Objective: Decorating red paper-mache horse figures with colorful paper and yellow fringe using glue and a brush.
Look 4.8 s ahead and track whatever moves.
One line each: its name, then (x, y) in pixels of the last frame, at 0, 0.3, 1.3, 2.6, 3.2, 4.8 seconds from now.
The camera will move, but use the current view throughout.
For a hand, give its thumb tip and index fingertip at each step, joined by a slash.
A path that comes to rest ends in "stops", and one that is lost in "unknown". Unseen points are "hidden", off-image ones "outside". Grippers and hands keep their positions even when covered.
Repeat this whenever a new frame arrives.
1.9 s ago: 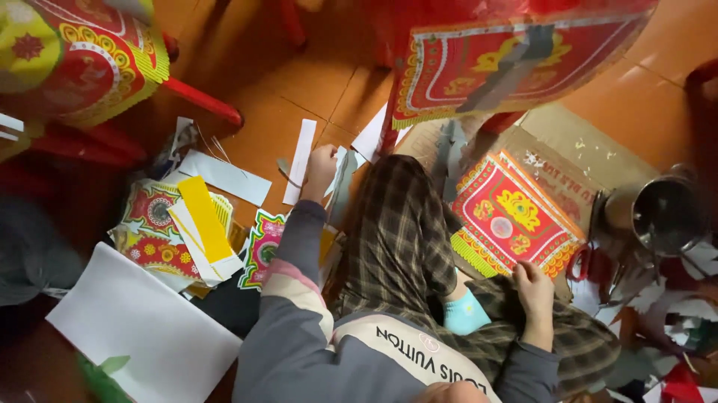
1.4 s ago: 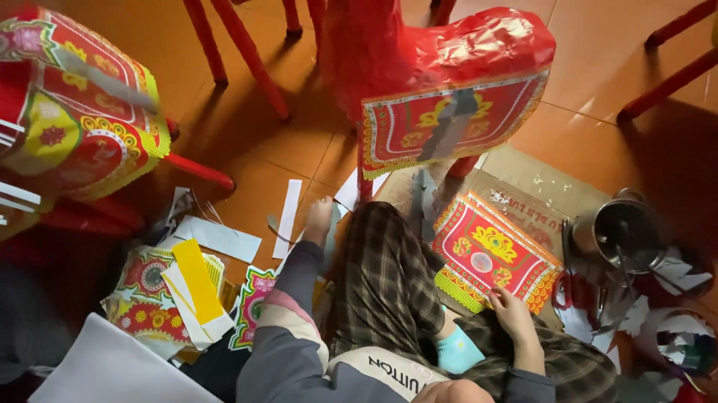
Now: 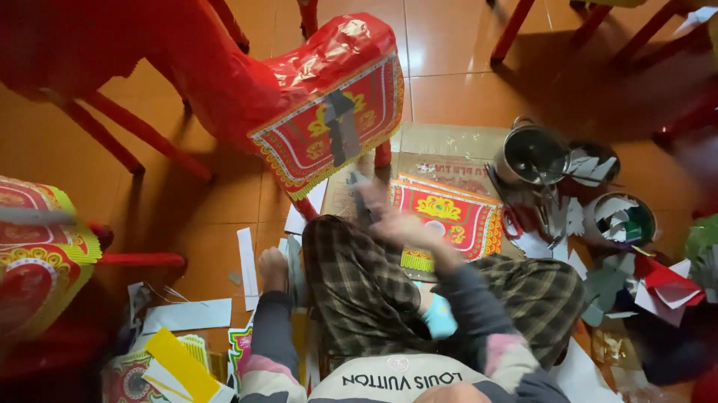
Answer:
white paper strip tassel: hidden hidden hidden (207, 226) (316, 210) hidden
white paper strip tassel: hidden hidden hidden hidden (336, 216) (425, 229)
left hand: (278, 253)/(276, 255) (274, 252)/(275, 254) (283, 254)/(281, 252) (191, 187)/(195, 187) (323, 183)/(325, 172) unknown
right hand: (381, 229)/(367, 200) (617, 230)/(616, 218) (513, 222)/(509, 221) (510, 222)/(506, 220) (360, 248)/(355, 202) (439, 239)/(440, 229)

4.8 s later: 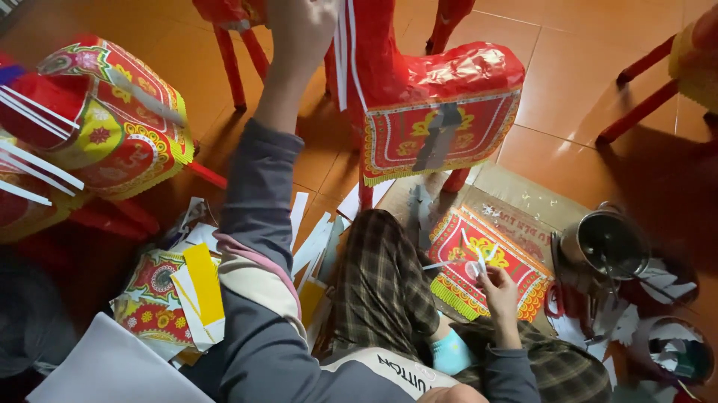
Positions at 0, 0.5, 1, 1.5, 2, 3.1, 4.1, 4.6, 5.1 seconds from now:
white paper strip tassel: (471, 260) (467, 259) (466, 260) (394, 275) hidden hidden hidden hidden hidden
wing-shaped paper cutout: hidden hidden hidden hidden hidden (491, 269) (474, 259) (466, 240) (466, 234)
wooden glue brush: hidden hidden hidden hidden hidden (628, 286) (592, 246) (560, 244) (494, 255)
right hand: (481, 275)/(485, 267) (476, 274)/(480, 266) (466, 271)/(469, 267) (432, 272)/(434, 259) (560, 309)/(554, 313) (505, 277)/(504, 280) (579, 277)/(585, 264) (554, 273)/(551, 267) (499, 285)/(498, 270)

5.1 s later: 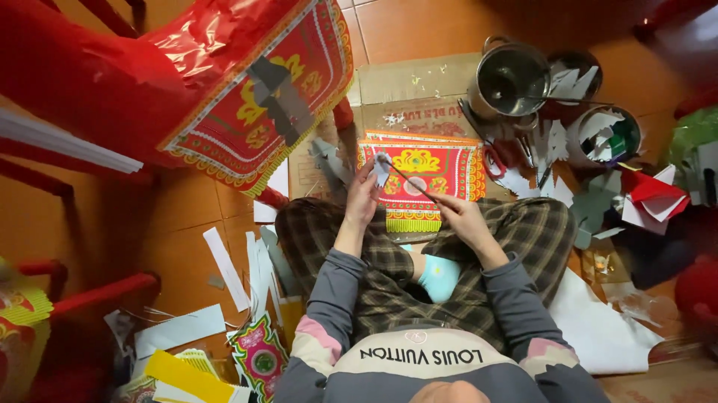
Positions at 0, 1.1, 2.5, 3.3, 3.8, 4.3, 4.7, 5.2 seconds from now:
wing-shaped paper cutout: (381, 170) (383, 167) outside outside stops
wooden glue brush: (415, 186) (503, 135) hidden hidden hidden (528, 95) (491, 109) outside
right hand: (437, 208)/(428, 194) (506, 161)/(503, 149) outside (320, 92)/(314, 81) (510, 126)/(529, 101) (534, 126)/(528, 116) (485, 141)/(481, 126) (435, 45)/(421, 26)

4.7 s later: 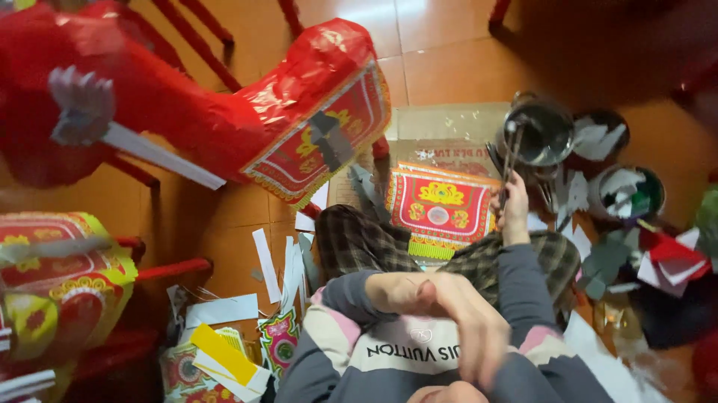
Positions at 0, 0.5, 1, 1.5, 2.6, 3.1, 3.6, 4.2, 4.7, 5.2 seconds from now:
wooden glue brush: (509, 162) (446, 79) outside outside (218, 49) (244, 73) (242, 83) (237, 111) (261, 141) (256, 115)
left hand: (421, 297)/(470, 370) (305, 214)/(294, 210) (299, 206)/(297, 208) (298, 207)/(297, 212) (309, 207)/(303, 203) stops
right hand: (503, 188)/(501, 174) (450, 121)/(443, 104) outside outside (264, 61)/(232, 46) (290, 107)/(268, 88) (289, 127)/(263, 101) (303, 155)/(278, 130) (303, 168)/(285, 148) (289, 142)/(272, 131)

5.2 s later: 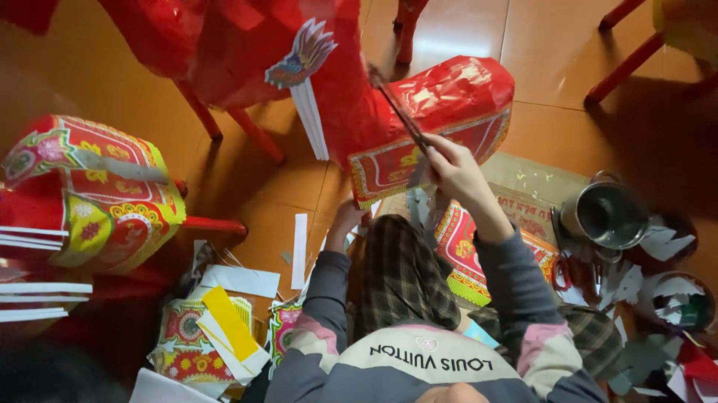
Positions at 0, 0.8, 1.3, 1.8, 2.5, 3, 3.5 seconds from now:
wooden glue brush: (401, 114) (608, 249) (596, 270) hidden hidden (614, 247) (614, 247)
yellow paper fringe strip: hidden (329, 328) (330, 324) (330, 316) (416, 241) (435, 250) (440, 234)
stack of yellow paper strips: hidden (329, 331) (330, 327) (330, 321) (414, 246) (409, 255) (339, 344)
left hand: (376, 212)/(368, 206) (297, 264)/(295, 270) (327, 307)/(322, 310) (335, 324)/(333, 317) (406, 248)/(400, 245) (380, 233)/(375, 225) (343, 306)/(335, 303)
right hand: (425, 149)/(413, 134) (613, 270)/(611, 264) (599, 239)/(602, 231) (497, 239)/(498, 239) (406, 258)/(406, 251) (430, 243)/(438, 244) (452, 232)/(454, 213)

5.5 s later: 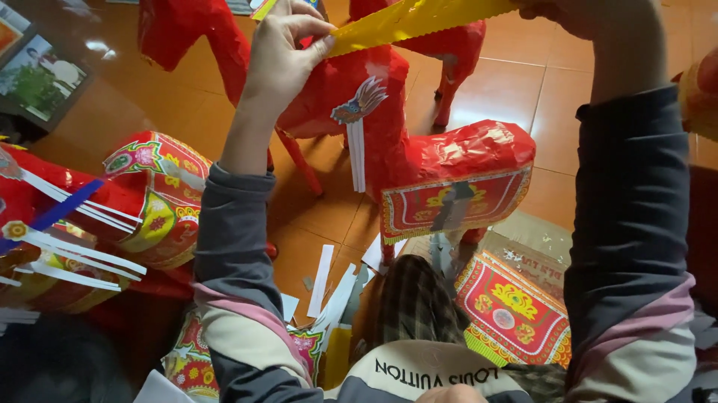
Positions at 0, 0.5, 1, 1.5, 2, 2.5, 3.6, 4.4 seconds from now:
yellow paper fringe strip: (415, 19) (416, 23) (407, 29) (408, 44) (399, 51) (389, 53) (389, 57) (406, 76)
left hand: (336, 37)/(336, 28) (343, 37)/(344, 26) (341, 35)/(343, 30) (342, 37)/(355, 23) (342, 37)/(352, 27) (343, 39)/(350, 28) (343, 37)/(349, 29) (306, 47)/(307, 46)

